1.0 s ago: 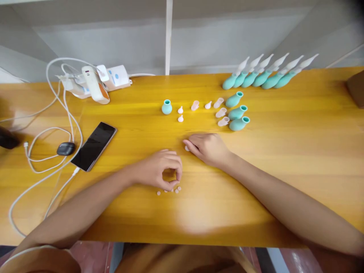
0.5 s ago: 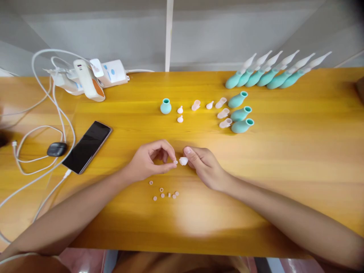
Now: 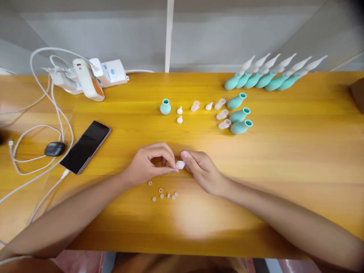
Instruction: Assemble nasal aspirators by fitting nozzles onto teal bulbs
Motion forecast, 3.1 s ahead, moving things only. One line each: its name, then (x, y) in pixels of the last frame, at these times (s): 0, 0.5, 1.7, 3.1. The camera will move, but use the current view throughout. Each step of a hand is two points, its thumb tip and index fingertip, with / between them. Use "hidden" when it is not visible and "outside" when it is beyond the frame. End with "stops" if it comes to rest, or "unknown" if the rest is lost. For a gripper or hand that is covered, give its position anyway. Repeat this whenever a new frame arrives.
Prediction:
white nozzle tip: (181, 165) (180, 166) (180, 173) (180, 172)
left hand: (179, 170)/(174, 169) (181, 173)/(173, 168) (181, 178)/(173, 171) (181, 181)/(172, 168)
right hand: (181, 153)/(189, 170) (180, 155)/(186, 171) (179, 164)/(184, 176) (179, 163)/(182, 175)

